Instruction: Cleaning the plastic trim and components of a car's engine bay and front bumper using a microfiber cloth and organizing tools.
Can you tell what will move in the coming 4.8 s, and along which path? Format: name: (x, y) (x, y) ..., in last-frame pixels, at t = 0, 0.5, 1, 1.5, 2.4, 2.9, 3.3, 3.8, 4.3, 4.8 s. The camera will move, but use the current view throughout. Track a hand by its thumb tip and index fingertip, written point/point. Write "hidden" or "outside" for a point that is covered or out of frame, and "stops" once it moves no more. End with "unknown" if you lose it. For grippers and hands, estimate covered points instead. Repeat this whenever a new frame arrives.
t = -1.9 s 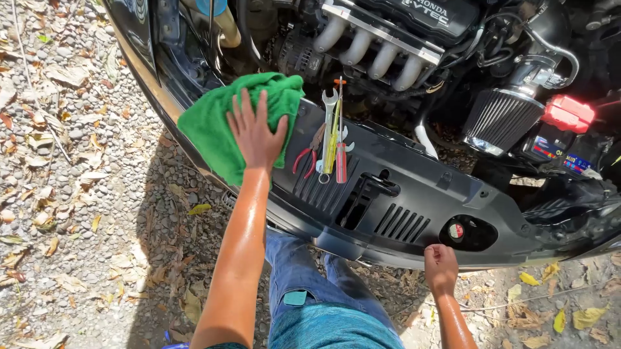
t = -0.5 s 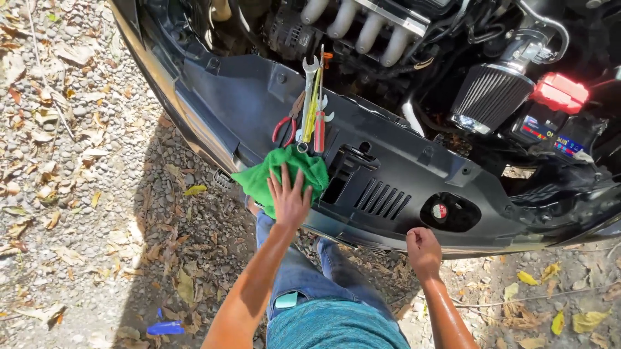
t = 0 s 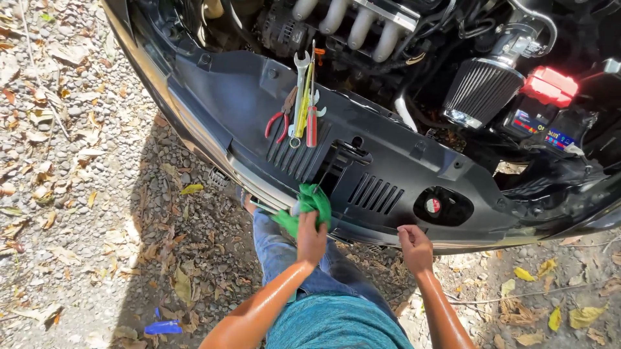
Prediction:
green microfiber cloth: (307, 209) (410, 221) (390, 181) (372, 141) (378, 194) (391, 154) (361, 186) (477, 192) (397, 223) (302, 222)
left hand: (327, 225)/(323, 214) (400, 236)/(403, 213) (303, 222)/(302, 209) (279, 234)/(278, 222) (307, 224)/(305, 210) (306, 225)/(305, 211) (313, 225)/(312, 212) (320, 223)/(320, 209) (328, 229)/(326, 216) (315, 235)/(302, 213)
right hand: (399, 229)/(398, 229) (410, 218)/(402, 213) (397, 192)/(414, 165) (374, 120)/(381, 103) (353, 222)/(377, 185) (379, 171)/(402, 136) (351, 207)/(362, 178) (471, 196)/(495, 185) (380, 234)/(394, 215) (315, 214)/(308, 202)

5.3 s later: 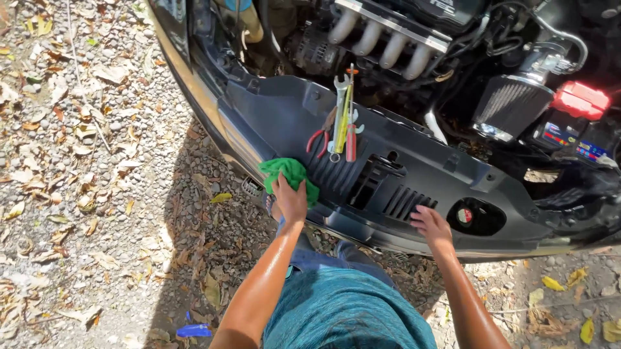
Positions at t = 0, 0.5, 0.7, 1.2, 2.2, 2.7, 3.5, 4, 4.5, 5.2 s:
green microfiber cloth: (288, 180) (276, 107) (285, 107) (265, 93) (261, 147) (256, 131) (323, 189) (329, 205) (393, 230) (419, 240)
left hand: (306, 184)/(283, 173) (295, 119)/(289, 111) (306, 121)/(293, 102) (286, 109)/(265, 93) (282, 154)/(256, 144) (279, 133)/(249, 125) (343, 198)/(324, 184) (323, 221)/(329, 199) (389, 211)/(388, 198) (327, 127)/(320, 122)
right hand: (424, 209)/(417, 207) (443, 248)/(434, 242) (439, 249)/(432, 246) (440, 239)/(433, 239) (446, 242)/(438, 245) (455, 249)/(447, 248) (498, 274)/(486, 274) (440, 245)/(435, 243) (410, 210)/(391, 210) (433, 226)/(421, 228)

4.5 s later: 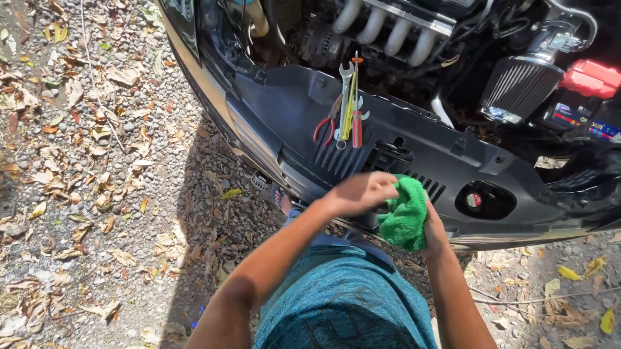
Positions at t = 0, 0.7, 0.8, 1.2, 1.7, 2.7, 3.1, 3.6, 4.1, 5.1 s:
green microfiber cloth: (405, 213) (431, 225) (432, 225) (431, 224) (430, 224) (432, 224) (431, 223) (430, 205) (415, 148) (414, 135)
red-handled pliers: (327, 123) (331, 115) (331, 113) (268, 83) (268, 75) (265, 82) stops
bunch of wrenches and screwdrivers: (349, 107) (349, 107) (349, 107) (349, 107) (349, 107) (350, 103) (355, 110) (353, 114) (360, 117) (331, 127)
left hand: (400, 192)/(399, 182) (337, 116)/(329, 111) (335, 116)/(329, 114) (275, 85)/(272, 85) (273, 76)/(268, 72) (352, 125)/(339, 112) (351, 128)/(344, 123) (347, 132)/(343, 125) (351, 134)/(348, 123) (335, 147)/(332, 143)
right hand: (421, 194)/(402, 195) (445, 210)/(433, 214) (450, 213)/(433, 215) (451, 210)/(438, 215) (449, 209)/(448, 215) (449, 211)/(438, 212) (451, 210)/(446, 211) (445, 188)/(433, 195) (428, 148)/(436, 138) (406, 148)/(420, 126)

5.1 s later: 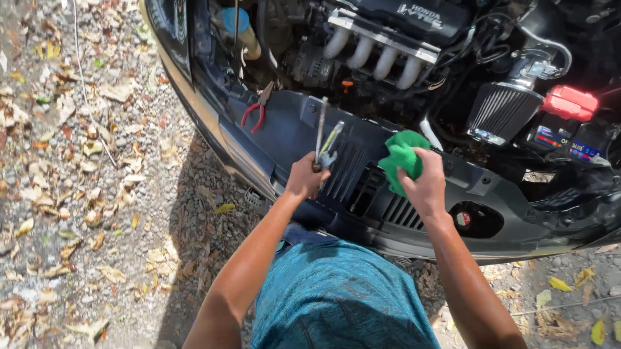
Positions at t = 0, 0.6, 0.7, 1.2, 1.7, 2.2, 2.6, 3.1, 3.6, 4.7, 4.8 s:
green microfiber cloth: (404, 161) (360, 136) (357, 138) (331, 152) (310, 164) (292, 113) (323, 140) (330, 130) (311, 178) (364, 137) (381, 133)
bunch of wrenches and screwdrivers: (323, 153) (244, 196) (240, 198) (243, 186) (237, 195) (226, 195) (232, 192) (258, 167) (289, 124) (299, 117) (298, 118)
left hand: (327, 172)/(324, 168) (255, 210)/(247, 220) (252, 209)/(244, 218) (254, 202)/(250, 205) (246, 211)/(239, 218) (237, 210)/(231, 216) (244, 207)/(236, 216) (267, 184)/(263, 186) (294, 142)/(290, 134) (304, 130)/(290, 112) (304, 128)/(288, 110)
right hand: (397, 173)/(410, 152) (333, 142)/(350, 105) (329, 144)/(349, 110) (309, 167)/(320, 138) (291, 177)/(295, 154) (274, 115)/(281, 92) (307, 153)/(319, 132) (320, 144)/(326, 117) (316, 202)/(304, 178) (363, 151)/(378, 128) (374, 143)/(392, 121)

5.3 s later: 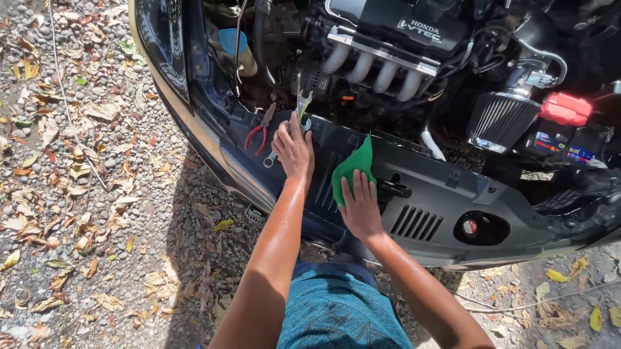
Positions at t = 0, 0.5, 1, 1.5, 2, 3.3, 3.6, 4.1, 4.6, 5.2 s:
green microfiber cloth: (354, 173) (356, 164) (355, 163) (355, 162) stops
bunch of wrenches and screwdrivers: (295, 126) (294, 126) (289, 121) (287, 117) (286, 116) (290, 110) (287, 117) (286, 121) (288, 114) (290, 113)
left hand: (310, 128)/(289, 113) (308, 130)/(288, 116) (304, 120)/(289, 106) (307, 119)/(286, 99) (304, 120)/(285, 100) (306, 122)/(294, 107) (301, 115)/(302, 98) (305, 115)/(305, 114) (305, 110)/(303, 105) (301, 109)/(298, 102)
right hand: (341, 202)/(341, 176) (343, 184)/(349, 161) (342, 184)/(348, 161) (341, 185)/(348, 161) (343, 185)/(348, 161) (344, 188)/(347, 164) (344, 184)/(348, 160) stops

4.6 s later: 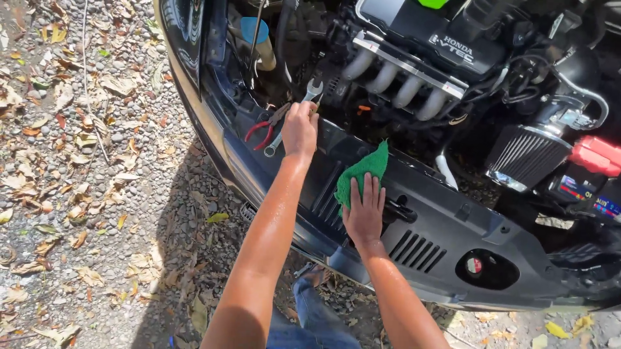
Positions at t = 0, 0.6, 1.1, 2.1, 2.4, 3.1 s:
bunch of wrenches and screwdrivers: (297, 116) (299, 115) (302, 118) (309, 118) (315, 118) (304, 116)
left hand: (316, 115)/(315, 109) (312, 113)/(309, 105) (300, 101)/(296, 91) (315, 94)/(314, 79) (321, 99)/(319, 84) (322, 105)/(319, 92)

